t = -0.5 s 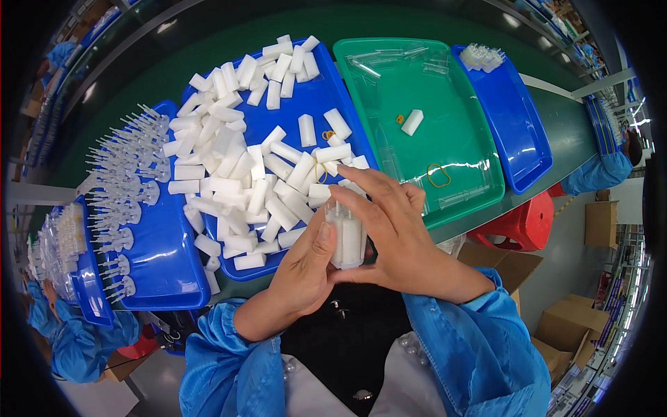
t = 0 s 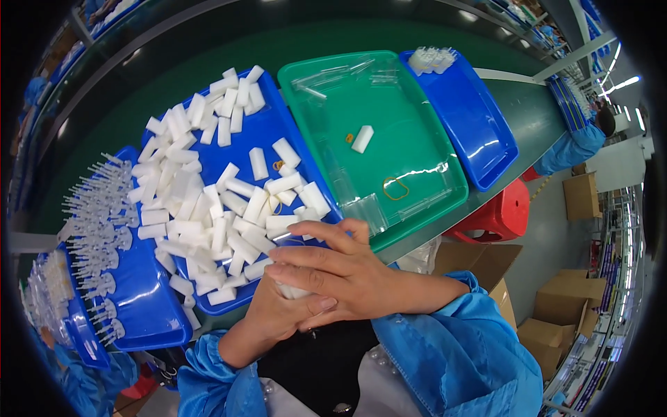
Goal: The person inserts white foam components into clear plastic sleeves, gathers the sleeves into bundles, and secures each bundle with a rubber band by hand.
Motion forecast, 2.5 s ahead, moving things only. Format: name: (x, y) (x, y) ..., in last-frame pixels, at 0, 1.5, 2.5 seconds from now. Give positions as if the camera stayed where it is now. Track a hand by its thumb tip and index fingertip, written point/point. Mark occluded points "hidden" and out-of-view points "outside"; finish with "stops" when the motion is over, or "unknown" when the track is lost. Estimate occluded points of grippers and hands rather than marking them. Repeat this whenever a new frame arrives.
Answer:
bundle of clear sleeves with white foam: (293, 286) (295, 269) (303, 274)
yellow rubber band: (395, 189) (278, 309) (293, 290)
left hand: (331, 302)/(327, 257) (303, 277)/(238, 204) (306, 282)/(267, 205)
right hand: (308, 323)/(279, 269) (328, 369)/(283, 347) (326, 320)/(282, 225)

